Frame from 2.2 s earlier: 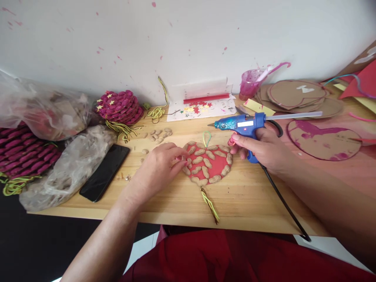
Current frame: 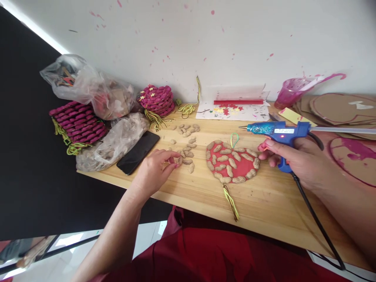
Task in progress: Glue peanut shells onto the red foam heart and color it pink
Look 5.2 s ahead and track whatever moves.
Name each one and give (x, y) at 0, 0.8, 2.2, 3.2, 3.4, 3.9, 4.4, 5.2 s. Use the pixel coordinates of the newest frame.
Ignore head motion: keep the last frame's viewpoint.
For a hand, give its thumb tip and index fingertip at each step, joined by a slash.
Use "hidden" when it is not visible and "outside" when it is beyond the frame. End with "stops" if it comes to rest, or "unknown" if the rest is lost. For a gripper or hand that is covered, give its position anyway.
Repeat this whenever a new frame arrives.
left hand: (176, 162)/(181, 156) (189, 167)/(193, 164) (236, 161)/(248, 159) (238, 164)/(251, 163) (237, 158)/(240, 158) (237, 164)/(249, 165) (237, 164)/(239, 163) (213, 179)/(213, 177)

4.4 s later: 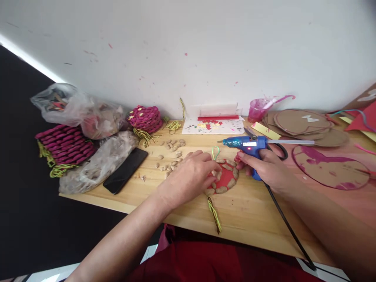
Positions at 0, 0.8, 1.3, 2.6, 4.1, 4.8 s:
left hand: (216, 175)/(219, 174) (197, 192)/(197, 189) (207, 191)/(207, 191) (189, 186)/(194, 187) (172, 161)/(169, 160) (225, 176)/(232, 173)

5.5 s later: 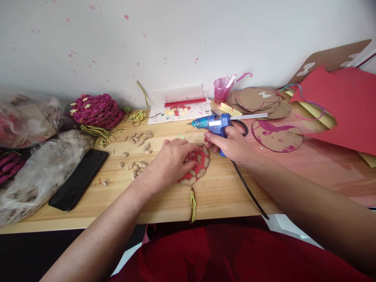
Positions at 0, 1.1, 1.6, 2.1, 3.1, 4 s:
left hand: (190, 160)/(201, 151) (150, 177)/(146, 180) (116, 164)/(91, 137) (102, 163)/(96, 146) (114, 164)/(118, 166) (146, 169)/(153, 169)

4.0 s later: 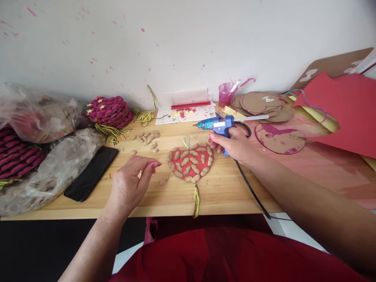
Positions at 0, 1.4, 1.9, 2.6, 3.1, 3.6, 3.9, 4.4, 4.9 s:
left hand: (154, 164)/(160, 165) (196, 163)/(206, 160) (196, 161)/(204, 159) (196, 162)/(206, 162) (191, 149)/(197, 149) (195, 147)/(200, 148) (196, 148)/(201, 149) (181, 159)/(181, 167) (128, 165)/(131, 172)

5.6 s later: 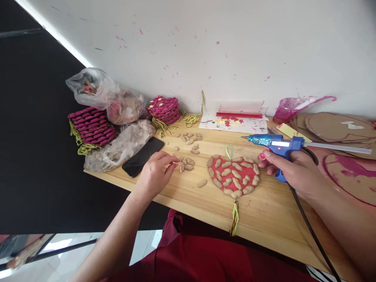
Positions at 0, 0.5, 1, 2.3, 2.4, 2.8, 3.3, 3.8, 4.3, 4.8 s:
small peanut shell: hidden hidden hidden hidden hidden (193, 142) (250, 163) (243, 159) (236, 155) (229, 151)
left hand: (174, 163)/(179, 161) (164, 154)/(162, 157) (186, 170)/(192, 169) (188, 146)/(189, 148) (191, 143)/(192, 145) (191, 143)/(192, 145) (245, 167)/(244, 170) (244, 167)/(245, 171) (243, 168)/(245, 171) (228, 148)/(222, 153)

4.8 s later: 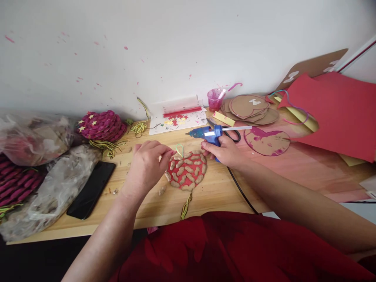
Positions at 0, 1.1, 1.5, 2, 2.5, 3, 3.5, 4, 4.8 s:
blue hot glue gun: (210, 135) (212, 133) (213, 132) (212, 132) (214, 131) (216, 137) (214, 149) stops
left hand: (172, 151)/(170, 156) (187, 157)/(189, 158) (192, 156)/(193, 157) (193, 156)/(194, 157) (193, 156)/(194, 158) (168, 150)/(167, 150) (166, 155)/(168, 154) stops
right hand: (200, 143)/(204, 146) (202, 141)/(206, 141) (203, 140)/(206, 142) (203, 141)/(206, 143) (203, 140)/(206, 142) (204, 147)/(203, 155) (205, 160)/(205, 169) stops

